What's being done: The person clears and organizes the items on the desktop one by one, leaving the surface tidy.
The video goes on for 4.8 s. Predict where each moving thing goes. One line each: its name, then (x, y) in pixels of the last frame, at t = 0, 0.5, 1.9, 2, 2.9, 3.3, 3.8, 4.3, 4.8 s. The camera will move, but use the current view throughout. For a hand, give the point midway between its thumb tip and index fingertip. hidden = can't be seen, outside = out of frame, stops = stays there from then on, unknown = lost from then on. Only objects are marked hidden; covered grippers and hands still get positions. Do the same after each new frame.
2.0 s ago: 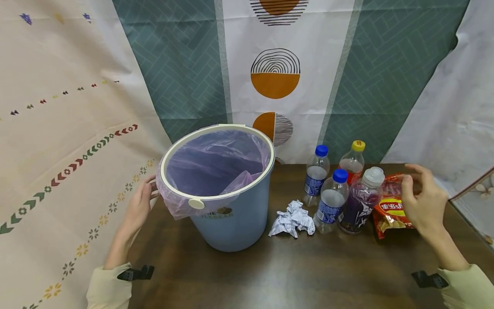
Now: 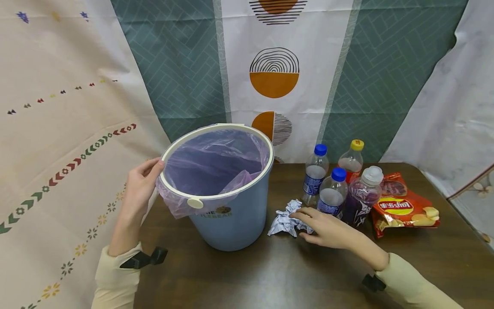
crumpled white paper ball: (282, 226) (282, 226) (275, 232) (275, 232) (281, 219) (286, 215) (290, 207) (292, 198) (294, 185)
right hand: (293, 226) (283, 231) (271, 234) (271, 233) (277, 220) (279, 218) (284, 209) (288, 200) (291, 186)

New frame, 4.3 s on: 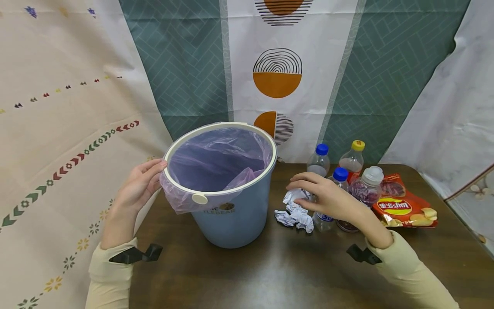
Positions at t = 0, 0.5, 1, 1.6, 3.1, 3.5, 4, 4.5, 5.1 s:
crumpled white paper ball: (295, 196) (297, 182) (294, 170) (280, 159) hidden hidden hidden hidden hidden
right hand: (291, 198) (294, 184) (289, 170) (274, 159) (247, 149) (261, 146) (280, 151) (281, 164) (280, 179)

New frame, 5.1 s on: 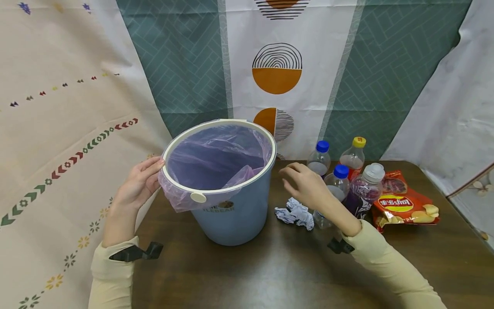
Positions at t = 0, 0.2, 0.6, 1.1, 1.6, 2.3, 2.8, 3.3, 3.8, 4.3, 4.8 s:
crumpled white paper ball: (285, 215) (285, 215) (285, 215) (285, 215) (280, 214) (281, 215) (280, 209) (281, 201) (283, 194) (284, 186) (286, 178)
right hand: (279, 177) (278, 183) (276, 191) (275, 204) (274, 214) (277, 216) (274, 210) (273, 201) (278, 193) (277, 186) (280, 176)

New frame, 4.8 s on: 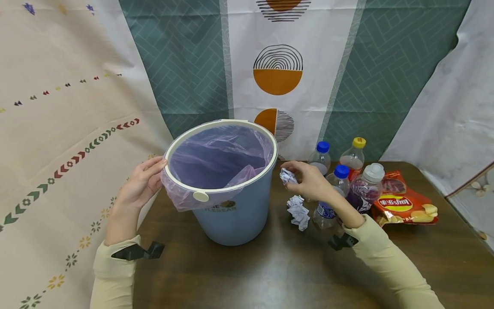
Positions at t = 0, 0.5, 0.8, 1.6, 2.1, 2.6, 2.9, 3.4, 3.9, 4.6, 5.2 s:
crumpled white paper ball: (288, 177) (292, 169) (294, 161) (295, 147) (290, 139) (277, 135) (270, 138) (258, 142) (245, 145) hidden hidden
right hand: (281, 176) (286, 166) (288, 160) (290, 145) (284, 138) (272, 134) (266, 136) (251, 142) (239, 145) (249, 148) (276, 141)

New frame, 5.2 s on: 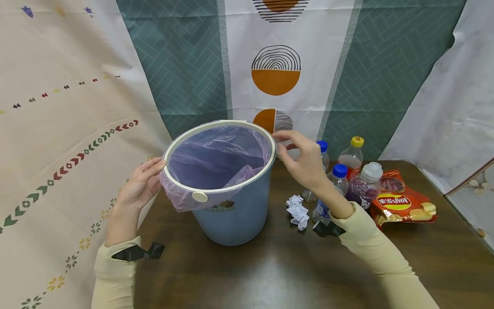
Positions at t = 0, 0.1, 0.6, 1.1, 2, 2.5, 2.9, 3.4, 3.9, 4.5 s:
crumpled white paper ball: (299, 215) (299, 215) (299, 215) (299, 215) (299, 215) (297, 217) (294, 219) (290, 214) (289, 207) (289, 197)
right hand: (274, 141) (279, 141) (283, 156) (281, 173) (283, 207) (287, 214) (289, 220) (286, 216) (286, 207) (285, 197)

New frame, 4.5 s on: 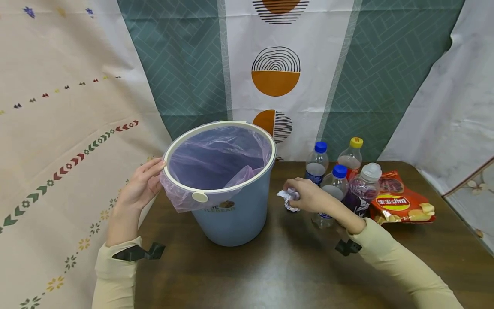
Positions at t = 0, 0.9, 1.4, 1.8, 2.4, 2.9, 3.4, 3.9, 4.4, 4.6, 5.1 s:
crumpled white paper ball: (289, 197) (291, 187) (291, 178) (294, 171) (296, 161) (296, 155) (293, 143) (278, 137) (263, 135) (261, 136) (251, 149)
right hand: (285, 197) (287, 189) (287, 179) (289, 172) (292, 163) (292, 156) (289, 145) (273, 137) (259, 135) (257, 136) (248, 142)

